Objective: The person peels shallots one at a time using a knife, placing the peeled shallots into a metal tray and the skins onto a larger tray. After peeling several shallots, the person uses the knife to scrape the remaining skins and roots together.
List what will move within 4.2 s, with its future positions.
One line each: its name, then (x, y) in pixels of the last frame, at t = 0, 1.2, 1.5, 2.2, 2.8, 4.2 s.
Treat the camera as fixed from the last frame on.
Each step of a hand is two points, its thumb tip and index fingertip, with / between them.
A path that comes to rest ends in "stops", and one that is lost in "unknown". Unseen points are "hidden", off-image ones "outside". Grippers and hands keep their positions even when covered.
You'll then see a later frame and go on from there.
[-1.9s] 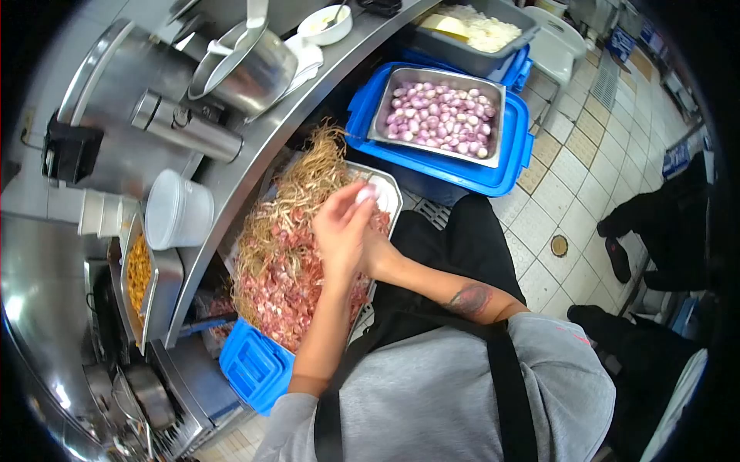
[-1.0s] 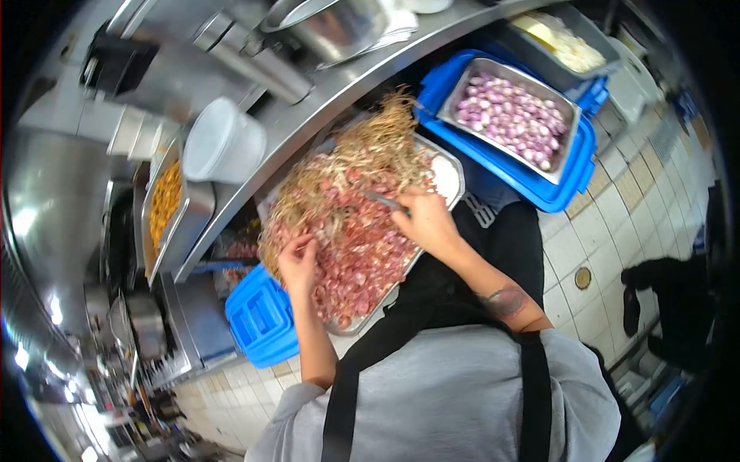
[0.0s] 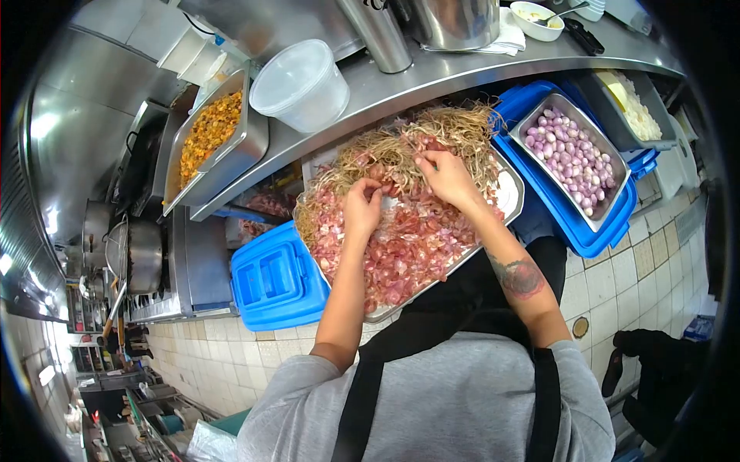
green-handled paring knife: hidden (410, 221) (417, 220) (435, 208) (423, 223) (454, 205)
plump shallot: (377, 189) (379, 208) (386, 208) (387, 197) (388, 212) (398, 209)
left hand: (377, 193)/(377, 183) (390, 208)/(382, 201) (392, 210)/(384, 202) (381, 203)/(378, 182) (396, 220)/(379, 203) (399, 217)/(395, 191)
right hand: (420, 161)/(422, 164) (400, 209)/(393, 201) (401, 203)/(398, 202) (420, 209)/(412, 185) (419, 228)/(409, 197) (441, 211)/(435, 185)

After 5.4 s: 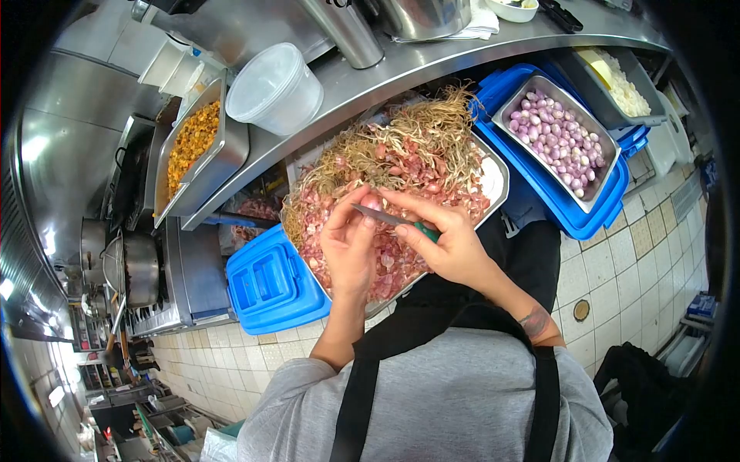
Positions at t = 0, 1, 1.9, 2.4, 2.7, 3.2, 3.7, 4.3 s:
green-handled paring knife: (406, 223) (407, 221) (424, 201) (400, 222) (422, 209) (406, 228) (416, 214) (404, 225)
right hand: (406, 230)/(390, 195) (404, 229)/(389, 196) (414, 208)/(401, 184) (398, 230)/(384, 202) (422, 195)/(405, 177) (402, 231)/(387, 201) (416, 205)/(397, 183) (403, 233)/(386, 201)

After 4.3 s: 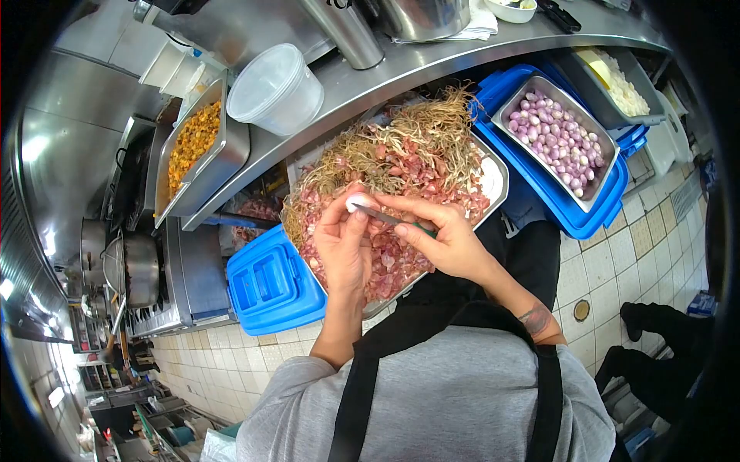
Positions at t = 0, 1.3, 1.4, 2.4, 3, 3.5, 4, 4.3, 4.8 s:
green-handled paring knife: (405, 224) (411, 242) (411, 236) (398, 235) (410, 222) (417, 216) (402, 230) (412, 238) (411, 230)
plump shallot: (360, 203) (365, 222) (366, 220) (364, 220) (378, 223) (360, 207) (358, 207) (367, 211) (366, 205)
left hand: (362, 211)/(355, 186) (374, 232)/(359, 204) (374, 233)/(363, 202) (373, 233)/(358, 208) (375, 235)/(374, 197) (364, 217)/(355, 182) stops
right hand: (403, 232)/(387, 200) (409, 231)/(389, 220) (412, 227)/(391, 219) (401, 238)/(385, 218) (413, 210)/(394, 194) (408, 221)/(396, 196) (399, 241)/(379, 210) (410, 225)/(389, 204) (408, 230)/(390, 199)

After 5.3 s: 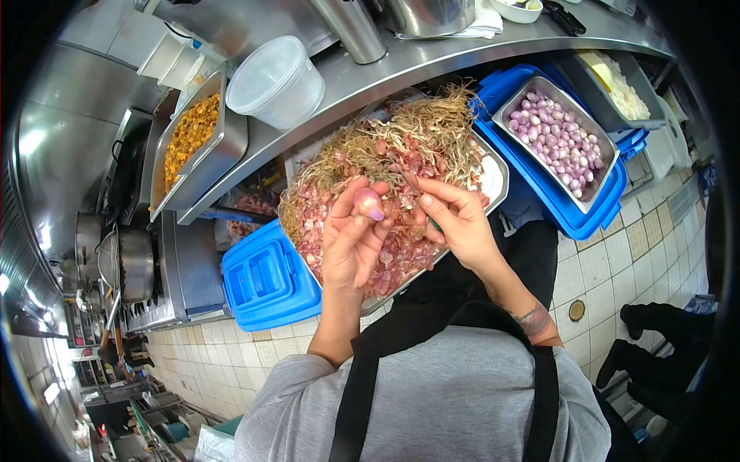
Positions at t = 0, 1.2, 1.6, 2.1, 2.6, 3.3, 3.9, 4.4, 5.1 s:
green-handled paring knife: (425, 208) (435, 193) (425, 200) (412, 213) (404, 223) (420, 213) (429, 201) (417, 221) (405, 232)
plump shallot: (369, 204) (373, 197) (362, 202) (365, 200) (369, 207) (380, 213) (386, 216) (370, 208) (368, 213)
left hand: (361, 218)/(361, 178) (372, 214)/(369, 171) (347, 212)/(365, 183) (346, 199)/(365, 182) (378, 217)/(379, 192) (380, 227)/(376, 196) (374, 222)/(373, 189) (370, 214)/(362, 192) (372, 225)/(367, 193)
right hand: (424, 201)/(408, 181) (432, 191)/(426, 165) (421, 205)/(411, 173) (412, 216)/(406, 183) (407, 228)/(391, 203) (418, 211)/(401, 192) (426, 200)/(413, 177) (411, 224)/(401, 192) (404, 238)/(390, 208)

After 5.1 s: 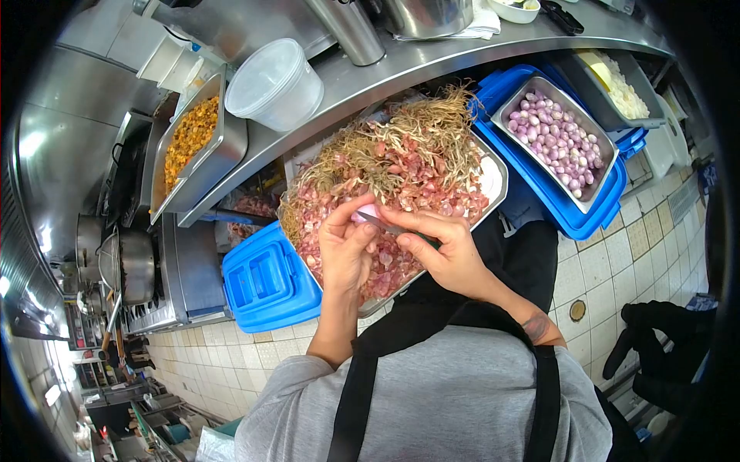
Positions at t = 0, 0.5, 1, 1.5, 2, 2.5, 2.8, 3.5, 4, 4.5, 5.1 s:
green-handled paring knife: (404, 233) (423, 217) hidden hidden hidden (572, 311) (521, 231) (389, 216) (381, 217) (397, 211) (409, 217)
plump shallot: (367, 215) (387, 222) (434, 207) hidden hidden hidden hidden hidden hidden hidden hidden
small slender shallot: hidden hidden hidden hidden hidden hidden hidden (354, 200) (355, 206) (357, 194) (376, 201)
left hand: (371, 227)/(366, 195) (386, 237)/(373, 190) (433, 216)/(431, 185) (577, 139)/(561, 104) (332, 202)/(330, 185) (323, 228)/(321, 214) (354, 203)/(350, 196) (358, 204)/(355, 198) (355, 209)/(354, 205) (355, 201)/(347, 189) (380, 211)/(365, 193)
right hand: (402, 240)/(389, 210) (427, 213)/(410, 193) (451, 213)/(449, 194) (466, 237)/(461, 213) (514, 226)/(509, 204) (577, 306)/(580, 288) (527, 243)/(524, 218) (382, 220)/(374, 210) (370, 209)/(362, 200) (385, 195)/(375, 194) (408, 224)/(400, 194)

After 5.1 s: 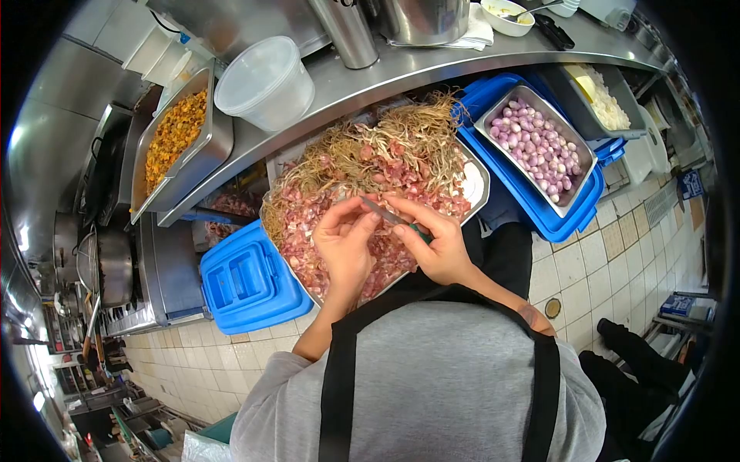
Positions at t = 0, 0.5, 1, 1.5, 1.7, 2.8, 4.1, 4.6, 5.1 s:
green-handled paring knife: (401, 223) (422, 237) (428, 237) (435, 235) (439, 222) (426, 242) (448, 215) (427, 233) (434, 229)
small slender shallot: (369, 206) (398, 212) (405, 207) (406, 215) (402, 215) (398, 221) (403, 220) (408, 228) (408, 219)
left hand: (373, 215)/(358, 198) (393, 220)/(387, 210) (403, 220)/(400, 190) (406, 227)/(401, 197) (401, 227)/(397, 197) (400, 240)/(396, 209) (402, 233)/(400, 204) (404, 236)/(403, 211) (403, 230)/(400, 204)
right hand: (400, 229)/(393, 200) (415, 228)/(406, 210) (426, 225)/(420, 215) (437, 224)/(422, 218) (432, 219)/(424, 194) (426, 246)/(410, 225) (440, 220)/(431, 196) (427, 240)/(415, 215) (436, 224)/(420, 204)

